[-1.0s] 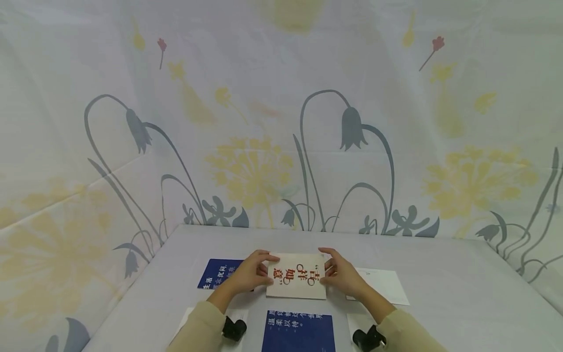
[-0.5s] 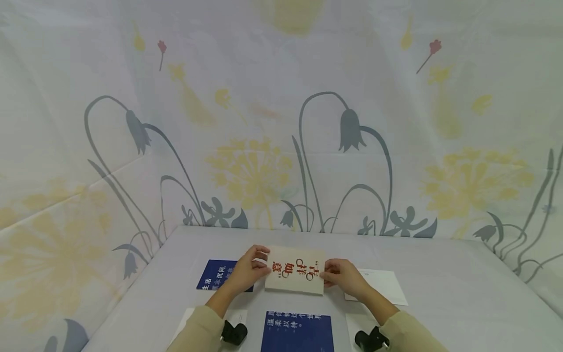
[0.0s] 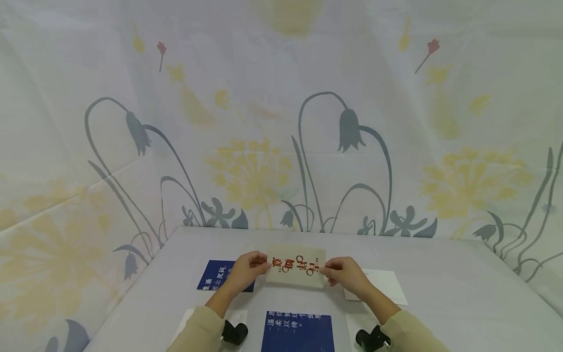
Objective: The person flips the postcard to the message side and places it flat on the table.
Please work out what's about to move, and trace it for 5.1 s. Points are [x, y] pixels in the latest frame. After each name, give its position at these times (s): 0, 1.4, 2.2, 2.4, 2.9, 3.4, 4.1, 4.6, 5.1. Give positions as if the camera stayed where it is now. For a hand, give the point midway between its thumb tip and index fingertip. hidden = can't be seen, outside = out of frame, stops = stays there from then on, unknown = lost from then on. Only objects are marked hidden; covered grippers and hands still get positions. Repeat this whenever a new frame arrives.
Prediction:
cream postcard with red calligraphy: [296, 266] [294, 266] [293, 269] [294, 270] [293, 272] [293, 272] [293, 271] [293, 275] [292, 277]
left hand: [273, 262] [270, 263] [270, 264] [270, 264] [270, 265] [270, 265] [269, 264] [270, 270] [270, 273]

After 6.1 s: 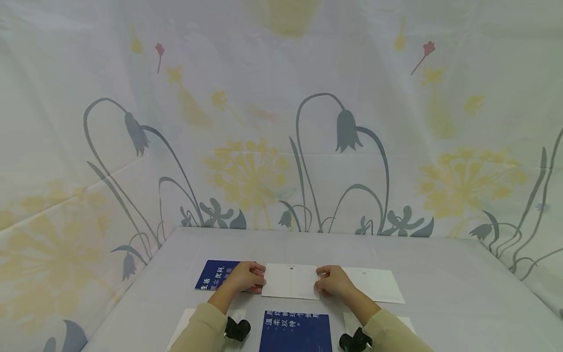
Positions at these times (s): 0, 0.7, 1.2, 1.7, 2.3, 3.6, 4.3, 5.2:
navy postcard with white text and crescent moon: [296, 333] [296, 333] [296, 333] [296, 333] [295, 334] [294, 328] [291, 317] [290, 307]
left hand: [269, 275] [269, 268] [271, 283] [271, 311] [272, 335] [269, 330] [263, 300] [259, 303]
right hand: [318, 278] [312, 275] [309, 292] [306, 316] [312, 344] [318, 313] [324, 317] [326, 307]

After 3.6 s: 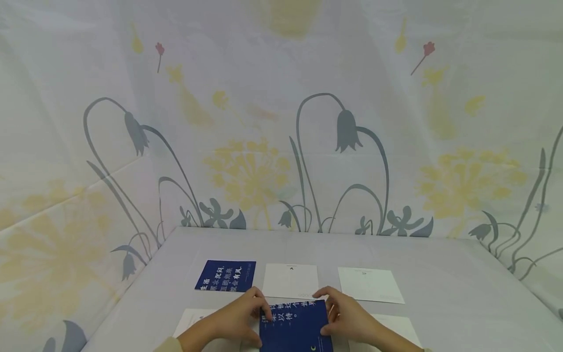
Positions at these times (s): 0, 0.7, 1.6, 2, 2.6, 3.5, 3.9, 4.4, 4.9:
navy postcard with white text and crescent moon: [295, 328] [291, 317] [290, 307] [288, 306] [290, 311] [288, 315] [289, 317] [288, 323] [290, 326]
left hand: [269, 330] [263, 301] [259, 303] [259, 303] [259, 304] [259, 308] [261, 304] [261, 311] [262, 315]

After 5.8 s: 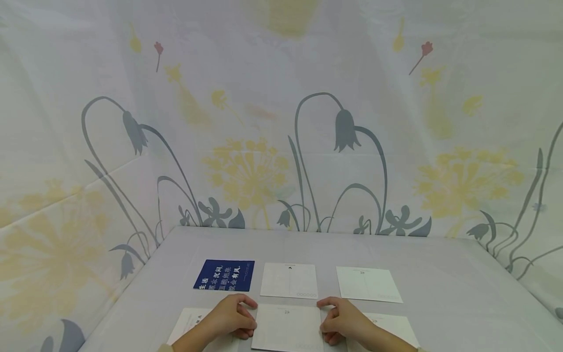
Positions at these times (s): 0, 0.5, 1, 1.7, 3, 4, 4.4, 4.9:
navy postcard with white text and crescent moon: [287, 328] [272, 312] stops
left hand: [260, 315] [259, 305] [254, 298] [240, 287] [218, 274] [209, 273] [209, 278] [210, 279]
right hand: [320, 317] [315, 308] [303, 300] [288, 290] [259, 276] [246, 268] [245, 279] [246, 283]

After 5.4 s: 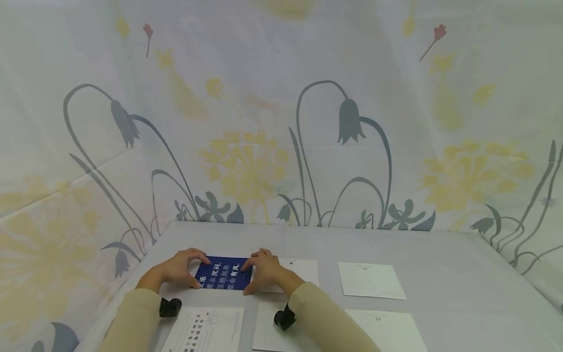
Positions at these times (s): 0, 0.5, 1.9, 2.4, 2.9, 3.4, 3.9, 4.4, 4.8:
navy postcard with bold white text: [223, 273] [222, 272] [217, 260] [218, 259] [215, 260] [216, 262] [218, 264] [220, 268] [220, 270]
left hand: [209, 276] [210, 274] [196, 260] [195, 258] [194, 255] [196, 258] [198, 262] [198, 265] [199, 267]
right hand: [246, 281] [246, 275] [246, 260] [249, 258] [246, 261] [248, 258] [249, 262] [250, 266] [249, 269]

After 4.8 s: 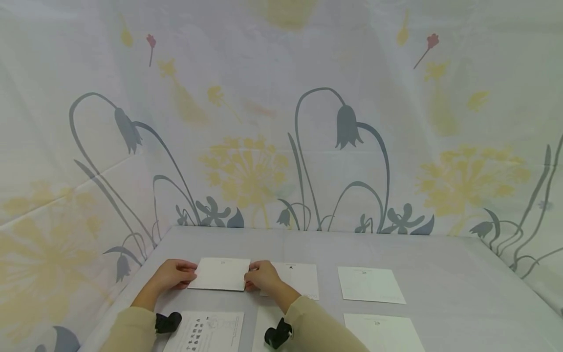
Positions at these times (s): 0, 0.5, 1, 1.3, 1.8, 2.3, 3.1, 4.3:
left hand: [199, 271] [199, 270] [194, 263] [191, 266] [184, 284] [180, 311] [184, 335] [182, 322]
right hand: [249, 273] [248, 271] [246, 265] [239, 269] [235, 287] [230, 315] [228, 345] [233, 311]

